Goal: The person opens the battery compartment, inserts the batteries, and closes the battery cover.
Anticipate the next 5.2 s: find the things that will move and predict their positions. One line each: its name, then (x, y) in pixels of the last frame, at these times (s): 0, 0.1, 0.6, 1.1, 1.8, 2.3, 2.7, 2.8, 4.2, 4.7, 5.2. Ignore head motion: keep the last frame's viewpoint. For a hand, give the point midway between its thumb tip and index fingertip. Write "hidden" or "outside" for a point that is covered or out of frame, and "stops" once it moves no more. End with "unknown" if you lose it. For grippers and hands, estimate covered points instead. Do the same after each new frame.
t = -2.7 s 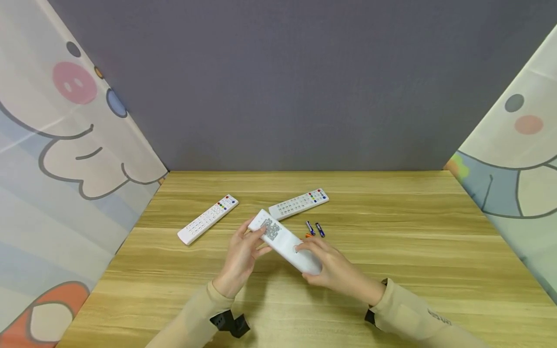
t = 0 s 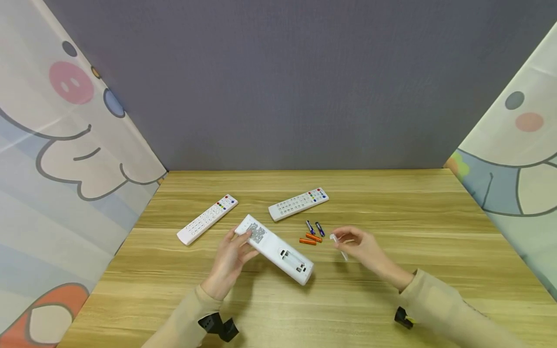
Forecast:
white remote with QR code: (274, 248) (272, 249) (265, 249) (262, 249) stops
white battery cover: (339, 246) (343, 246) (354, 246) (361, 243) stops
left hand: (247, 233) (245, 233) (237, 235) (233, 235) stops
right hand: (335, 243) (339, 243) (350, 244) (356, 243) (357, 245) (353, 239) (338, 240) (335, 240) (309, 246) stops

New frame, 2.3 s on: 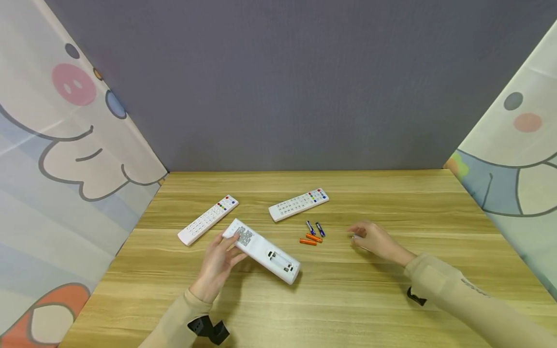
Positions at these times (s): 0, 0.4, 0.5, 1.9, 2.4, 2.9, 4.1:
right hand: (353, 239) (338, 240) (335, 240) (309, 246) (307, 247) (307, 250) (304, 252)

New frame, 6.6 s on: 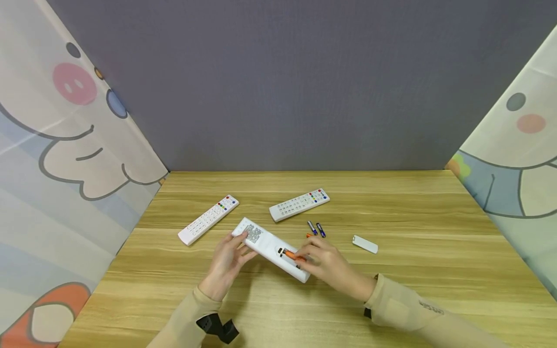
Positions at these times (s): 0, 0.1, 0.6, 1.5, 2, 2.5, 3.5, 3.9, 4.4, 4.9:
right hand: (297, 266) (299, 265) (307, 262) (303, 263) (302, 263) (304, 263) (304, 261) (311, 252) (316, 245) (316, 243)

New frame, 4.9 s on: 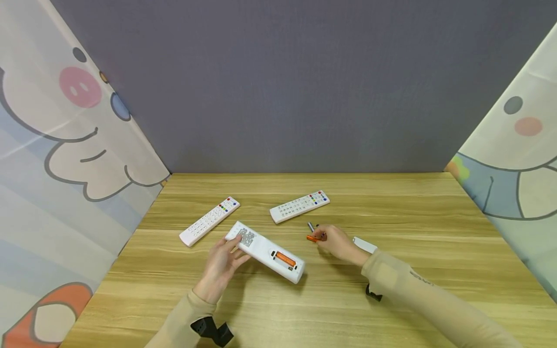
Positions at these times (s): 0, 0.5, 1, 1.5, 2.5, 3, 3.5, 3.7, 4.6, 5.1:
orange battery: (313, 239) (314, 240) (314, 240) (312, 242) (313, 249) (309, 251) (303, 254) (304, 256) (307, 256) (308, 248)
right hand: (316, 244) (317, 245) (316, 245) (315, 247) (310, 243) (306, 244) (305, 250) (308, 253) (304, 263) (303, 251)

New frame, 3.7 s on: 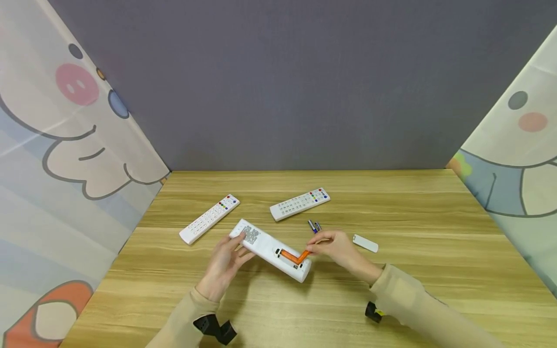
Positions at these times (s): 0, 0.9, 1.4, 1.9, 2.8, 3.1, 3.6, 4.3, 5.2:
orange battery: (290, 256) (291, 258) (293, 259) (297, 260) (298, 260) (299, 260) (297, 261) (301, 263) (296, 257)
orange battery: (304, 255) (307, 256) (307, 248) (298, 253) (296, 261) (294, 262) (294, 264) stops
right hand: (308, 252) (304, 262) (303, 250) (293, 254) (289, 263) (288, 271) (291, 278) stops

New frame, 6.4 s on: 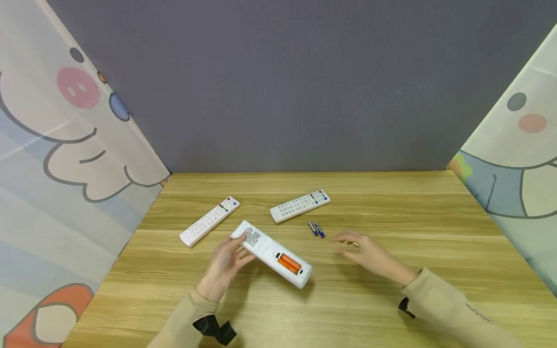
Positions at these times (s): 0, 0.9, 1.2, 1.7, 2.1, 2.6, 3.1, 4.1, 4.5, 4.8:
white battery cover: (357, 244) (357, 244) (362, 242) (362, 242) (362, 242) (358, 242) (351, 243) (334, 244) (323, 247) (315, 250)
right hand: (336, 251) (356, 244) (357, 244) (358, 244) (358, 245) (353, 243) (348, 240) (332, 241) (323, 244) (314, 248)

